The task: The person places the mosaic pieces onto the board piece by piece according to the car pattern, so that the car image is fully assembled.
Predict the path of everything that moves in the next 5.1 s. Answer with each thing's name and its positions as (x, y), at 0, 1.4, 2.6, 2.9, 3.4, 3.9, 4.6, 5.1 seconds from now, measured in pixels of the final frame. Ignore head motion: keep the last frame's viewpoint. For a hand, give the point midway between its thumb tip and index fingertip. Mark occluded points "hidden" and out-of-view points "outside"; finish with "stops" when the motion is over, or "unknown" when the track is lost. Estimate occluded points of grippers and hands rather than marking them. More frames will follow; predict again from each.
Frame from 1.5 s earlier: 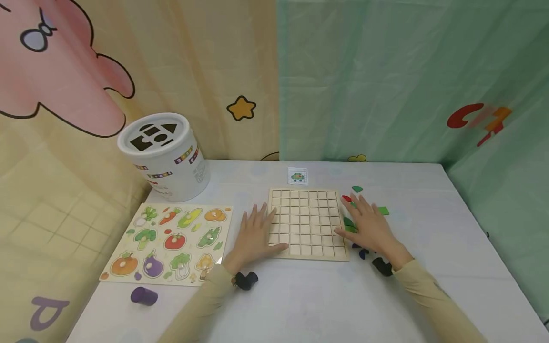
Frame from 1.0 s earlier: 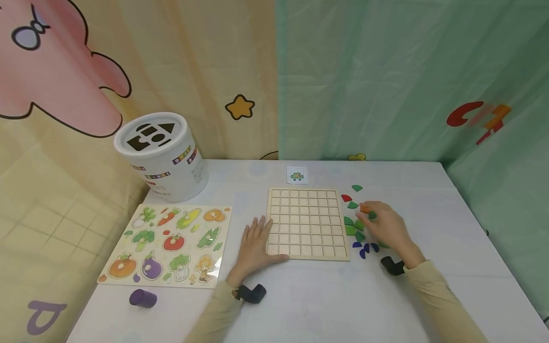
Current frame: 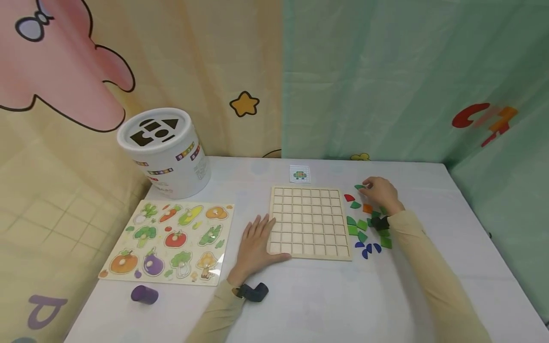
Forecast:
dark green quarter-circle tile: (359, 187) (348, 186) (299, 208) stops
right hand: (362, 188) (349, 187) (297, 207) (296, 208) (295, 208) (296, 208) (299, 207) (339, 202)

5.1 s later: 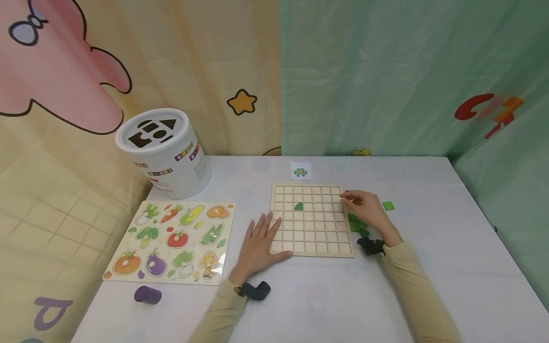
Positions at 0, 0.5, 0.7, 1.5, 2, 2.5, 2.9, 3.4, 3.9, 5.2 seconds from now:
light green square tile: (389, 206) (389, 206) (389, 206) (390, 208) (387, 207) (338, 203) (313, 207) (308, 206) stops
right hand: (340, 200) (383, 202) (388, 206) (392, 211) (389, 210) (340, 206) (315, 208) (309, 205) (309, 205) (347, 205)

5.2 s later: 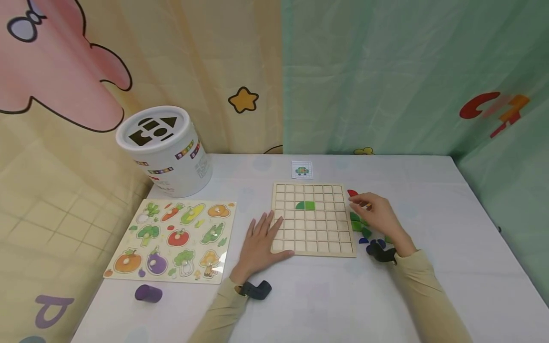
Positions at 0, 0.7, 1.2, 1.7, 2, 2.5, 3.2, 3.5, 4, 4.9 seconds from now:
dark green quarter-circle tile: (354, 216) (354, 216) (354, 216) (354, 216) (354, 213) (355, 211) (342, 205) (324, 205) (319, 205) (319, 206)
right hand: (349, 204) (382, 212) (376, 210) (355, 218) (354, 216) (354, 214) (342, 207) (324, 206) (319, 205) (336, 207)

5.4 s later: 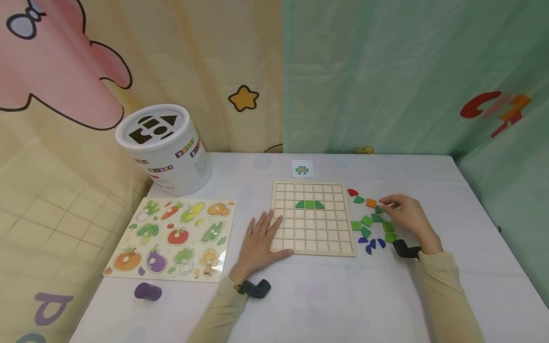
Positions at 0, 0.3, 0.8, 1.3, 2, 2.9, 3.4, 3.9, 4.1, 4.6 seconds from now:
dark green quarter-circle tile: (377, 218) (375, 218) (374, 217) (374, 215) (318, 212) (290, 215) stops
right hand: (380, 206) (378, 218) (376, 220) (377, 216) (319, 212) (289, 212) (289, 212) (291, 213) (302, 211) (351, 217)

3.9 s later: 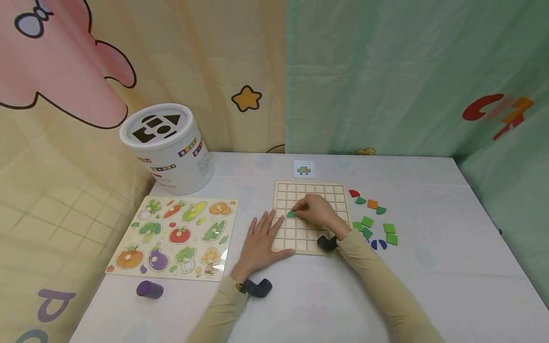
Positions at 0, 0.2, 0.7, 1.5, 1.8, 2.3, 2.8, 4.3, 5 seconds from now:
light green square tile: (359, 226) (359, 226) (359, 226) (361, 225) (361, 225) (332, 216) (305, 215) stops
right hand: (292, 213) (304, 211) (353, 218) (359, 227) (360, 226) (330, 216) (304, 216) (301, 213) (314, 209)

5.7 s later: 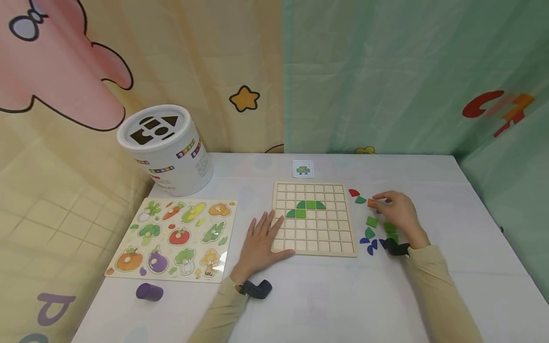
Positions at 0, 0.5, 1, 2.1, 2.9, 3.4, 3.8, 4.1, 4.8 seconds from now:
orange square tile: (371, 203) (370, 206) (371, 209) (321, 214) (311, 213) stops
right hand: (372, 203) (373, 209) (372, 211) (320, 216) (311, 212) (311, 213) (311, 214) (314, 215) (350, 192)

